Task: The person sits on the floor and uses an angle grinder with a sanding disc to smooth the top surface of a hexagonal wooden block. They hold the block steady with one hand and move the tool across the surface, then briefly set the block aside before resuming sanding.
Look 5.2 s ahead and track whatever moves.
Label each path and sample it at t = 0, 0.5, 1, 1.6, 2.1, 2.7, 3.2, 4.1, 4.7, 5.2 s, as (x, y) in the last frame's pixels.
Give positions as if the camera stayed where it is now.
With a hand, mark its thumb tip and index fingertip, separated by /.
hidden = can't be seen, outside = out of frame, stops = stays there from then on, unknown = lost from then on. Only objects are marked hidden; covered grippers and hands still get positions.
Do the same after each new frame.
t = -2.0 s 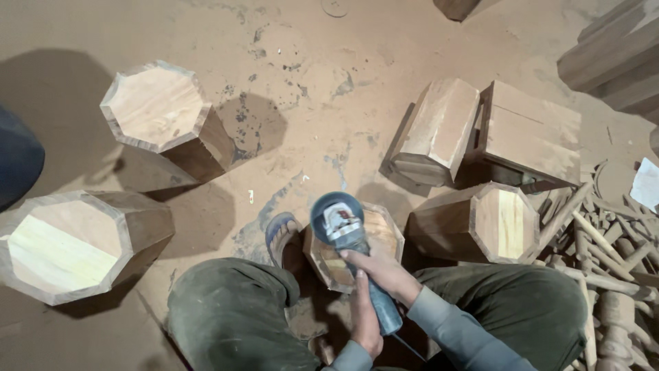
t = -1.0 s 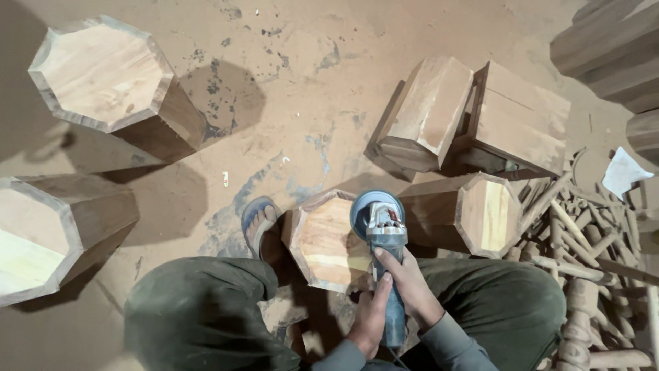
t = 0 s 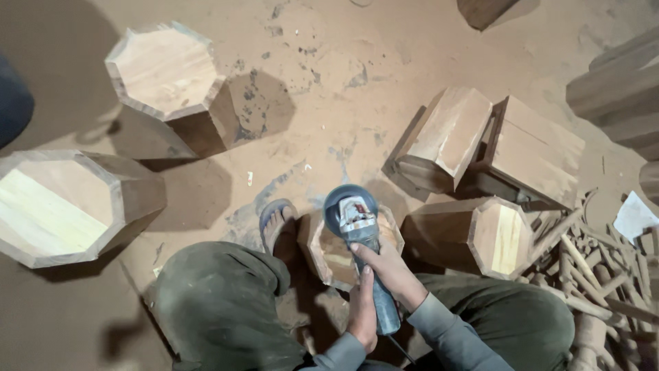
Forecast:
blue angle grinder with sanding disc: (366, 253) (391, 260) (409, 278) (355, 255) (390, 265) (404, 288) (356, 258) (396, 265) (448, 294) (493, 325)
faceted wooden block with a knot on top: (349, 245) (349, 245) (349, 245) (349, 245) (349, 245) (349, 245) (349, 245) (349, 245) (349, 245) (379, 250)
left hand: (366, 260)/(387, 270) (391, 267)/(397, 280) (409, 285)/(411, 292) (354, 264)/(365, 267) (391, 275)/(396, 287) (403, 298)/(408, 320) (358, 267)/(377, 277) (398, 273)/(400, 278) (424, 339)/(397, 304) (426, 286)/(442, 242)
right hand: (354, 247)/(353, 244) (383, 249)/(380, 247) (405, 264)/(399, 266) (346, 251)/(344, 245) (384, 254)/(379, 252) (400, 274)/(393, 276) (347, 252)/(343, 245) (390, 253)/(386, 254) (449, 283)/(436, 286) (498, 324)/(476, 318)

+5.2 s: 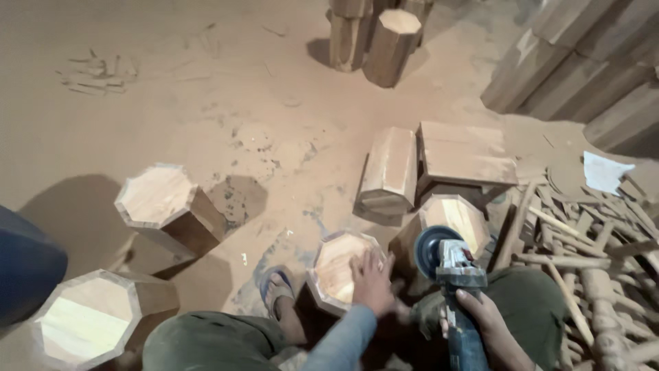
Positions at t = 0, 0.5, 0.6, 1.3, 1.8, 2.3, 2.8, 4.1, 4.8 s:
blue angle grinder with sanding disc: (460, 297) (438, 296) (421, 294) (332, 296) (363, 287) (393, 295) (337, 289) (376, 290) (362, 291)
faceted wooden block with a knot on top: (348, 271) (336, 282) stops
left hand: (394, 285)/(391, 244) (309, 241)/(306, 241) (304, 253)/(284, 244) (324, 306)/(354, 302) (357, 294)/(379, 304) (383, 294)/(399, 308) (329, 295)/(364, 298) (368, 289)/(390, 308) (354, 304)/(372, 307)
right hand: (460, 293)/(448, 298) (438, 291)/(425, 296) (419, 285)/(410, 289) (311, 287)/(312, 279) (349, 277)/(350, 276) (386, 283)/(383, 288) (323, 280)/(324, 279) (368, 279)/(365, 281) (346, 279)/(346, 280)

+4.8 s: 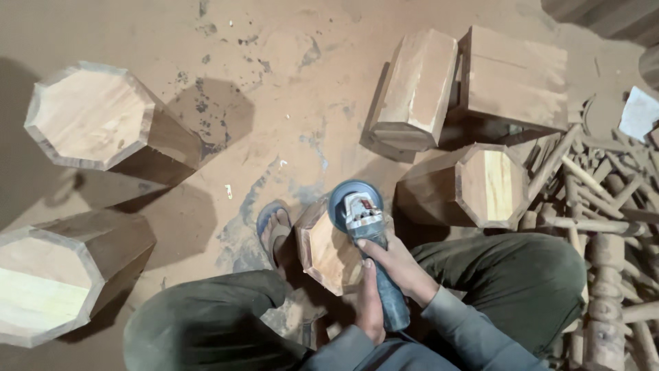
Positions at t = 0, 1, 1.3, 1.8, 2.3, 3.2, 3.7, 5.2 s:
blue angle grinder with sanding disc: (373, 249) (398, 267) (421, 273) (468, 292) (471, 244) (370, 251) (344, 243) (406, 212)
faceted wooden block with a knot on top: (345, 245) (345, 245) (345, 245) (350, 245) (359, 253) (337, 237) stops
left hand: (362, 261)/(379, 260) (386, 278)/(407, 292) (405, 283)/(414, 294) (383, 224)/(365, 181) (358, 195)/(347, 194) (353, 256)/(363, 254) (340, 255)/(370, 252) unknown
right hand: (360, 243)/(357, 239) (391, 261)/(388, 256) (419, 262)/(412, 261) (471, 287)/(456, 279) (455, 228)/(444, 223) (362, 248)/(357, 231) (330, 238)/(326, 227) (387, 198)/(382, 193)

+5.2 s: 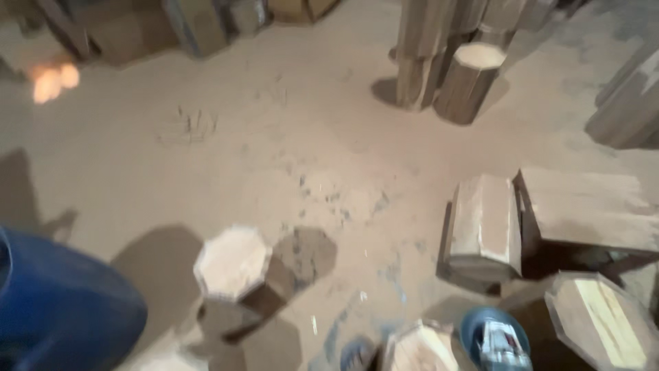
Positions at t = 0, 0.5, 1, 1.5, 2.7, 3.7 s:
blue angle grinder with sanding disc: (502, 356) outside outside outside outside outside
right hand: (476, 338)/(470, 332) outside outside/(443, 366) outside outside outside

